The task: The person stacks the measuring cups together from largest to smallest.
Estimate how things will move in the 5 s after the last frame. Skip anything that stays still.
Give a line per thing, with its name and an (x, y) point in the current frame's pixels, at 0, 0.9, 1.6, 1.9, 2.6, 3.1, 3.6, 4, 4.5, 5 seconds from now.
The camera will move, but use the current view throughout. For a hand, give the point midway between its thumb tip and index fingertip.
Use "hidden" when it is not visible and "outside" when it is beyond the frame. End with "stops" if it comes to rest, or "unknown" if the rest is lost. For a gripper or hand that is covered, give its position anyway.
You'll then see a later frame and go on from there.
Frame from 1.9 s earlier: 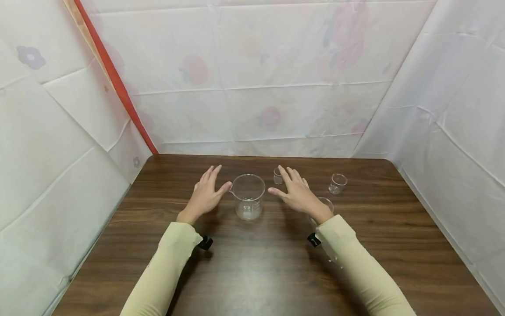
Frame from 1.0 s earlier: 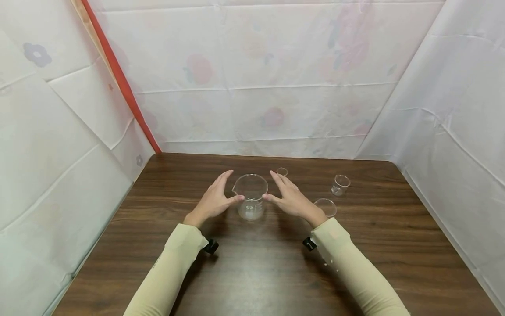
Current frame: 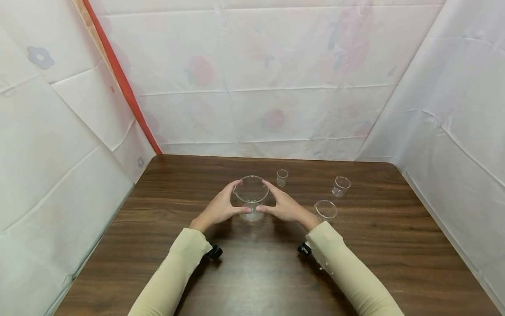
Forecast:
largest clear glass beaker: (252, 198) (252, 197) (254, 198) (258, 200) (270, 214) (276, 221) stops
left hand: (239, 195) (241, 195) (245, 195) (249, 199) (261, 211) (266, 218) stops
right hand: (253, 194) (251, 193) (253, 195) (258, 198) (269, 214) (276, 220) stops

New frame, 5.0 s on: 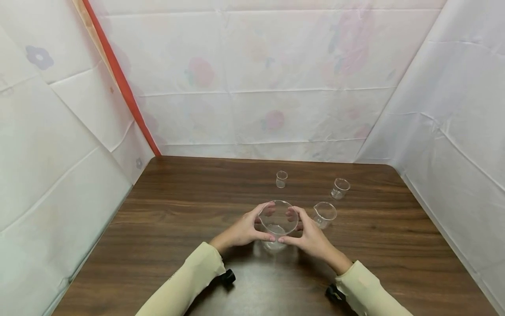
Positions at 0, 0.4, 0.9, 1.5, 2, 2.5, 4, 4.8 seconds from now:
right hand: (277, 223) (282, 220) (286, 213) (292, 206) (297, 202) (302, 200) (314, 208) (317, 209)

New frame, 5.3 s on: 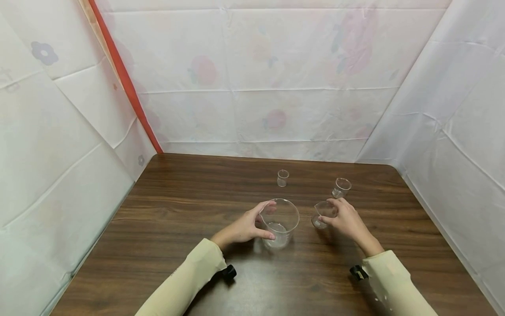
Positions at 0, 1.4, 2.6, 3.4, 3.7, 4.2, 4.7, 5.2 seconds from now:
medium clear glass beaker: (323, 215) (322, 206) (316, 199) (307, 197) (302, 197) (295, 199) (289, 202) (285, 207)
right hand: (318, 210) (316, 201) (309, 195) (299, 192) (295, 192) (287, 195) (281, 198) (276, 203)

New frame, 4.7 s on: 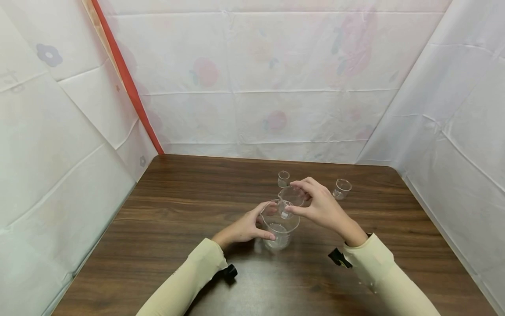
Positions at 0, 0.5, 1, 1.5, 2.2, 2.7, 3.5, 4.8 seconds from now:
medium clear glass beaker: (290, 202) (286, 207) (284, 212) (282, 214) (281, 218) (279, 220) (277, 224) (276, 229)
right hand: (282, 198) (277, 203) (274, 207) (272, 210) (272, 214) (271, 218) (268, 221) (267, 225)

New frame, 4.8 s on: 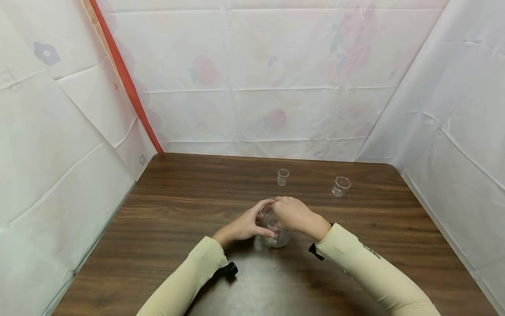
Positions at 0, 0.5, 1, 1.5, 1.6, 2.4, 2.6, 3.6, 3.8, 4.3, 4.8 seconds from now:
right hand: (267, 223) (268, 223) (268, 223) (266, 221) (265, 221) (263, 219) (263, 218) (268, 208) (268, 208) (273, 203) (280, 197)

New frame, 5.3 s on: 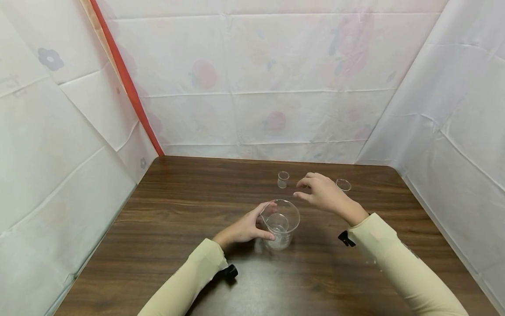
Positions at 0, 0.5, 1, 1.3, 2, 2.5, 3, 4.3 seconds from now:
right hand: (290, 193) (297, 188) (306, 182) (310, 181) (317, 179) (324, 180) (329, 182) (334, 183)

